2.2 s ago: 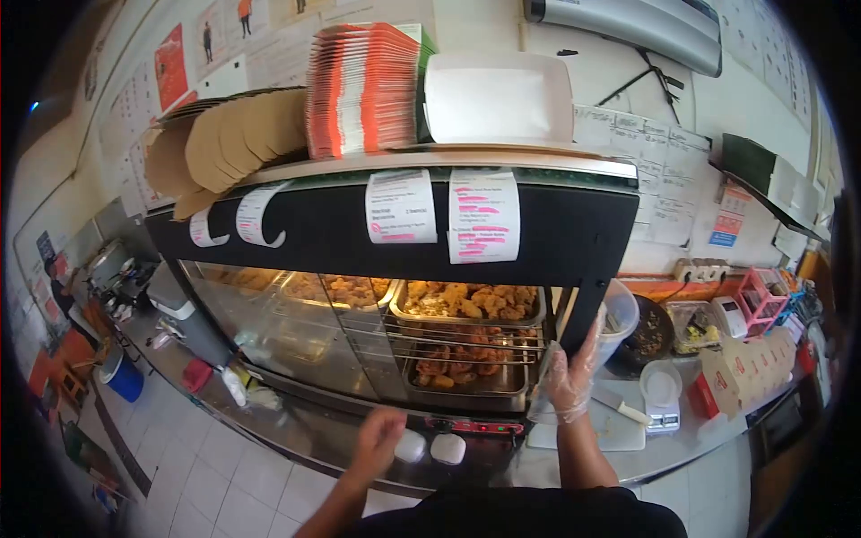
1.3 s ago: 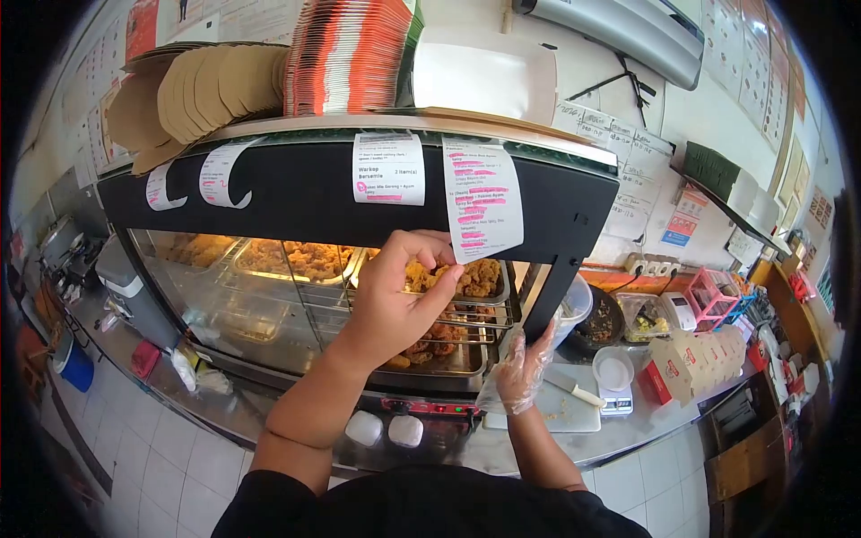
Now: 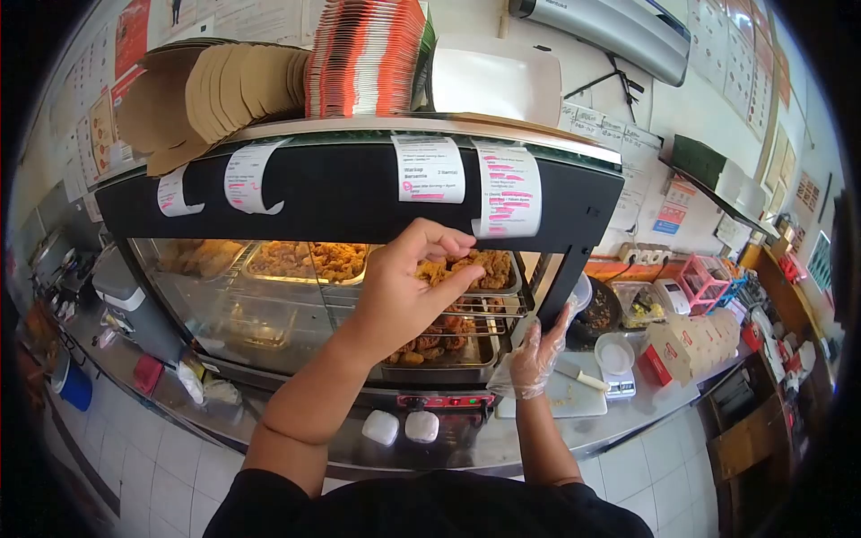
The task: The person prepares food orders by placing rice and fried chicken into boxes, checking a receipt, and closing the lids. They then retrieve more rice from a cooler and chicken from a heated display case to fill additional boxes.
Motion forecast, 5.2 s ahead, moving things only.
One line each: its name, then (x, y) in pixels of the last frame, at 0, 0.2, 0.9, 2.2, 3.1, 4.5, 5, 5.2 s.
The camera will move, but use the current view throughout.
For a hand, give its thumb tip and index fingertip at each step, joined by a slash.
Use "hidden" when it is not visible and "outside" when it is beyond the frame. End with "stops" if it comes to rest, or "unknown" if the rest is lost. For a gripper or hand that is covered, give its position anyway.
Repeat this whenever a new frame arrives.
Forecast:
grey cooler lid: (114, 276) (114, 276) (114, 276) (109, 233) (153, 233) (183, 234) (175, 239) (175, 239)
left hand: (473, 269)/(451, 253) (389, 349)/(374, 317) (141, 439)/(132, 420) (59, 209)/(71, 190) (78, 208)/(82, 196) (71, 217)/(71, 204) unknown
right hand: (537, 325)/(569, 304) (520, 361)/(565, 331) (209, 397)/(206, 381) (86, 300)/(85, 293) (151, 245)/(156, 240) (133, 247)/(134, 231) unknown

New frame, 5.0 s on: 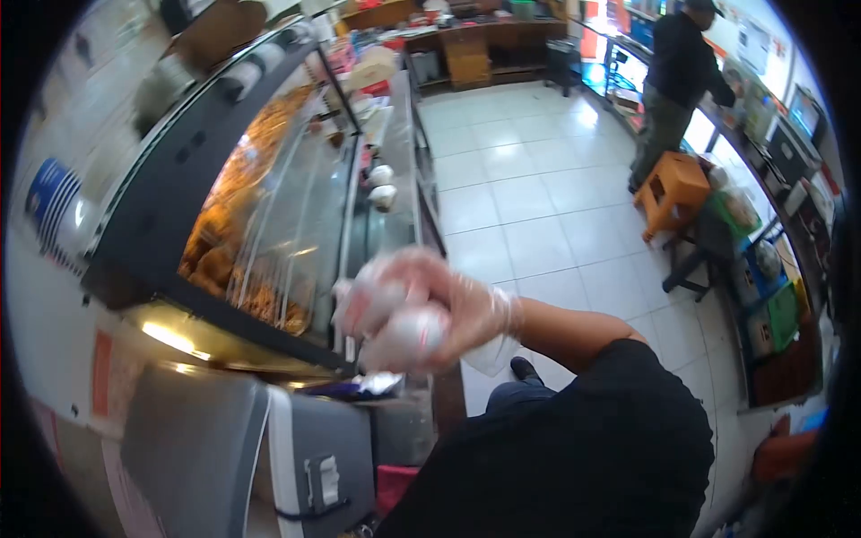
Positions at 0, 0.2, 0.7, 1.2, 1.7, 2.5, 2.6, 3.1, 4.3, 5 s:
rice ball in plain white wrapper: (383, 198) (383, 198) (383, 198) (382, 196) (382, 168) (394, 156) (396, 156) (405, 134) (371, 56) (375, 55)
rice ball in plain white wrapper: (381, 176) (381, 176) (381, 176) (381, 176) hidden hidden hidden hidden (375, 62) (372, 50)
rice ball in red-printed wrapper: hidden hidden (527, 98) (479, 82) (433, 73) (384, 49) (378, 47) (376, 69) hidden (377, 56)
rice ball in red-printed wrapper: hidden hidden (547, 117) (498, 90) (449, 78) (394, 55) (389, 53) hidden hidden hidden

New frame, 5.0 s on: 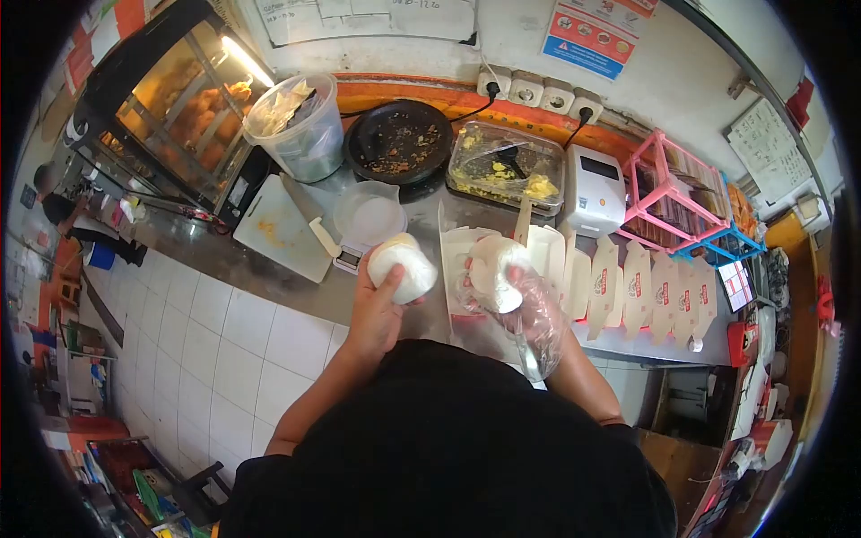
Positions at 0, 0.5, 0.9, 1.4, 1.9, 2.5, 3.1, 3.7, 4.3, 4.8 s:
rice ball in plain white wrapper: (401, 269) (411, 293) (411, 295) (411, 298) stops
rice ball in plain white wrapper: (498, 273) (507, 268) (474, 271) (460, 281) (451, 307) (455, 313) (454, 298) (452, 273) (441, 266) (452, 301)
left hand: (395, 266)/(389, 245) (412, 294)/(389, 276) (463, 293)/(464, 248) (456, 297)/(450, 258) (401, 289)/(466, 278) (455, 317)/(450, 284) (466, 314)/(443, 280) (460, 297)/(435, 259) (436, 304)/(427, 241) (444, 343)/(419, 246)
right hand: (512, 262)/(483, 244) (533, 245)/(497, 239) (495, 276)/(486, 236) (472, 322)/(487, 253) (466, 357)/(464, 293) (491, 328)/(503, 316) (486, 315)/(489, 276) (483, 316)/(490, 306) (509, 327)/(511, 309) (517, 307)/(510, 285)

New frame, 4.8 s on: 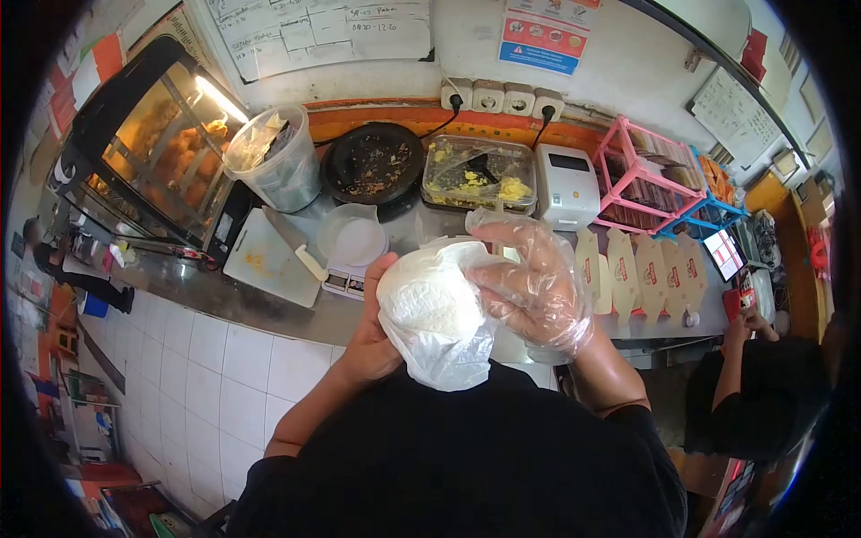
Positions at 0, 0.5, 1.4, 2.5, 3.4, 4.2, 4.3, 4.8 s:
rice ball in plain white wrapper: (430, 299) (425, 302) (455, 386) (460, 361) (415, 253) (406, 271) (415, 282) (419, 280)
left hand: (427, 337)/(393, 251) (413, 339)/(388, 253) (380, 467)/(481, 328) (411, 482)/(512, 330) (418, 251)/(398, 226) (393, 260)/(384, 247) (395, 265)/(387, 251) (401, 260)/(406, 254)
right hand: (491, 294)/(479, 273) (483, 309)/(478, 287) (584, 297)/(552, 300) (568, 414)/(563, 370) (466, 265)/(467, 255) (460, 264)/(468, 231) (450, 271)/(458, 228) (446, 281)/(442, 274)

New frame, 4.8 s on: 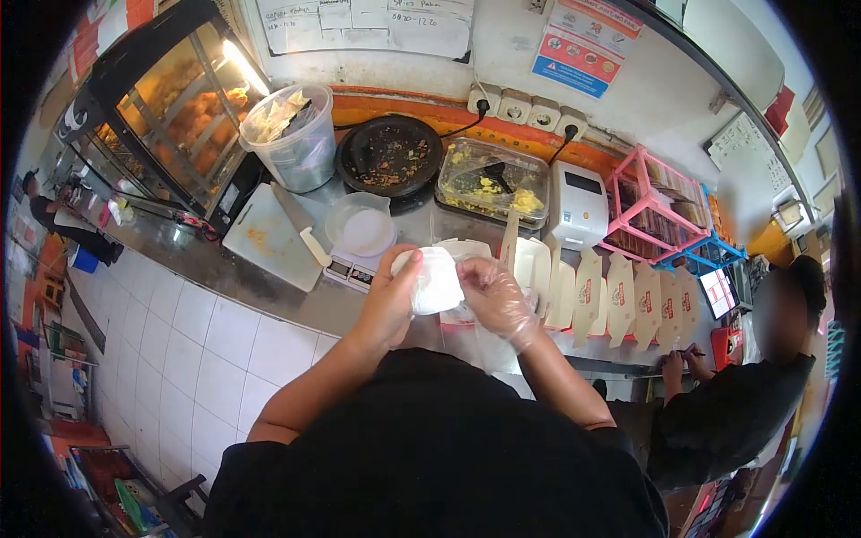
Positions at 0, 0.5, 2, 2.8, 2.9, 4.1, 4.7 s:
rice ball in plain white wrapper: (408, 309) (408, 309) (621, 272) hidden hidden hidden hidden
rice ball in plain white wrapper: (430, 280) (492, 298) (583, 305) hidden hidden hidden hidden
left hand: (422, 258)/(425, 252) (437, 311)/(483, 273) (470, 300)/(476, 249) (259, 258)/(255, 232) (233, 254)/(229, 230) (111, 224)/(115, 216) (101, 229)/(105, 221)
right hand: (460, 285)/(457, 277) (489, 312)/(489, 277) (618, 275)/(639, 257) (612, 234)/(623, 224) (545, 207)/(563, 194) (126, 177)/(127, 160) (164, 144)/(170, 130)

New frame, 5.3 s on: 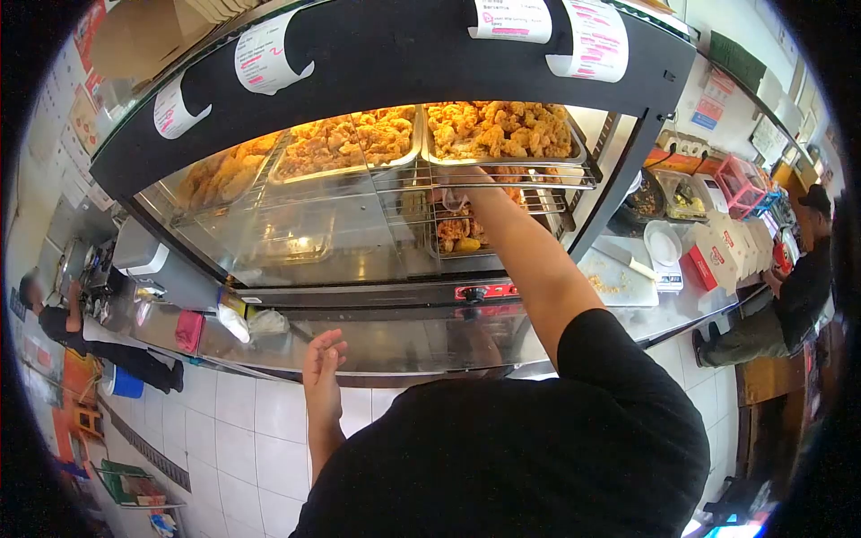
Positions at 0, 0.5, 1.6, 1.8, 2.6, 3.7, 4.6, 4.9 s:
fried chicken pieces: hidden hidden (487, 216) (562, 254) (732, 303) hidden (479, 206) (524, 240)
left hand: (333, 349)/(332, 332) (334, 359)/(332, 343) (397, 321)/(398, 307) (451, 299)/(454, 287) (631, 309)/(632, 298) (334, 351)/(340, 338) (518, 194)/(518, 160) (593, 106)/(592, 63)
right hand: (447, 177)/(449, 155) (444, 224)/(442, 179) (504, 231)/(516, 206) (588, 277)/(593, 245) (736, 336)/(745, 311) (448, 204)/(459, 174) (493, 215)/(498, 207) (542, 259)/(546, 249)

